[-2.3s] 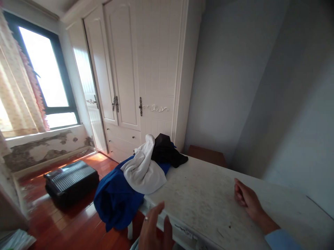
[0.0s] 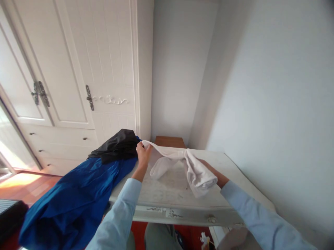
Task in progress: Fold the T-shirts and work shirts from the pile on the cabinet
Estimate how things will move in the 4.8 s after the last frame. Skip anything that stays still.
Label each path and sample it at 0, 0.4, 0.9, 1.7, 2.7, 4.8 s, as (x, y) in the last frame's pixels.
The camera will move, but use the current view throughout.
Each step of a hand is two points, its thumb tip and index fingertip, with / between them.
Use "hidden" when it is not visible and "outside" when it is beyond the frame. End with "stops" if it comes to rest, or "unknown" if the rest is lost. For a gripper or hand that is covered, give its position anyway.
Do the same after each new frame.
white T-shirt with red leaf print: (184, 165) (184, 175) (184, 172) hidden (181, 187) (177, 182)
left hand: (150, 147)/(145, 142) (161, 159)/(163, 157) (165, 167)/(164, 162) (162, 165)/(163, 169) (165, 166)/(164, 162) unknown

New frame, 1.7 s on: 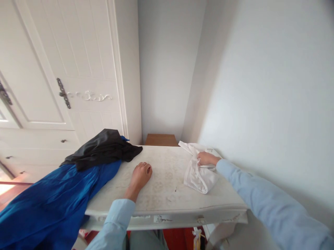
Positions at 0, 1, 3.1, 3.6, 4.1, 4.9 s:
white T-shirt with red leaf print: hidden (171, 190) (165, 188) (165, 188) (164, 185) (175, 194)
left hand: (150, 168)/(151, 171) (153, 169)/(152, 164) unknown

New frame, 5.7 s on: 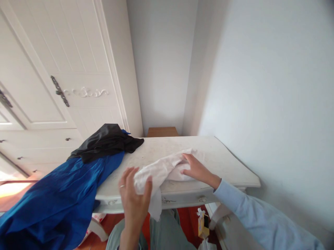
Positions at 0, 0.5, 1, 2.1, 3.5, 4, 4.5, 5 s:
white T-shirt with red leaf print: (163, 175) (169, 166) (176, 178) (175, 187) (166, 194) (174, 194) (182, 194) (182, 191)
left hand: (150, 177)/(140, 169) (138, 167)/(141, 171) (153, 173)/(152, 179) (177, 185)/(178, 185) (138, 224)/(145, 221) unknown
right hand: (182, 171)/(180, 154) (202, 139)/(197, 139) (195, 166)/(189, 160) (179, 161)/(170, 143) (191, 169)/(189, 160) unknown

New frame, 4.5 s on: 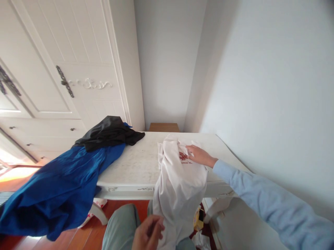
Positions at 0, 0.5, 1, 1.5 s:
white T-shirt with red leaf print: (178, 186) (178, 184) (174, 179) (167, 182)
left hand: (163, 218)/(163, 228) (162, 153)/(160, 149) (143, 136)/(142, 134) (125, 141)/(124, 135)
right hand: (188, 157)/(184, 148) (191, 145)/(193, 143) (203, 136)/(202, 137) (187, 149)/(187, 151)

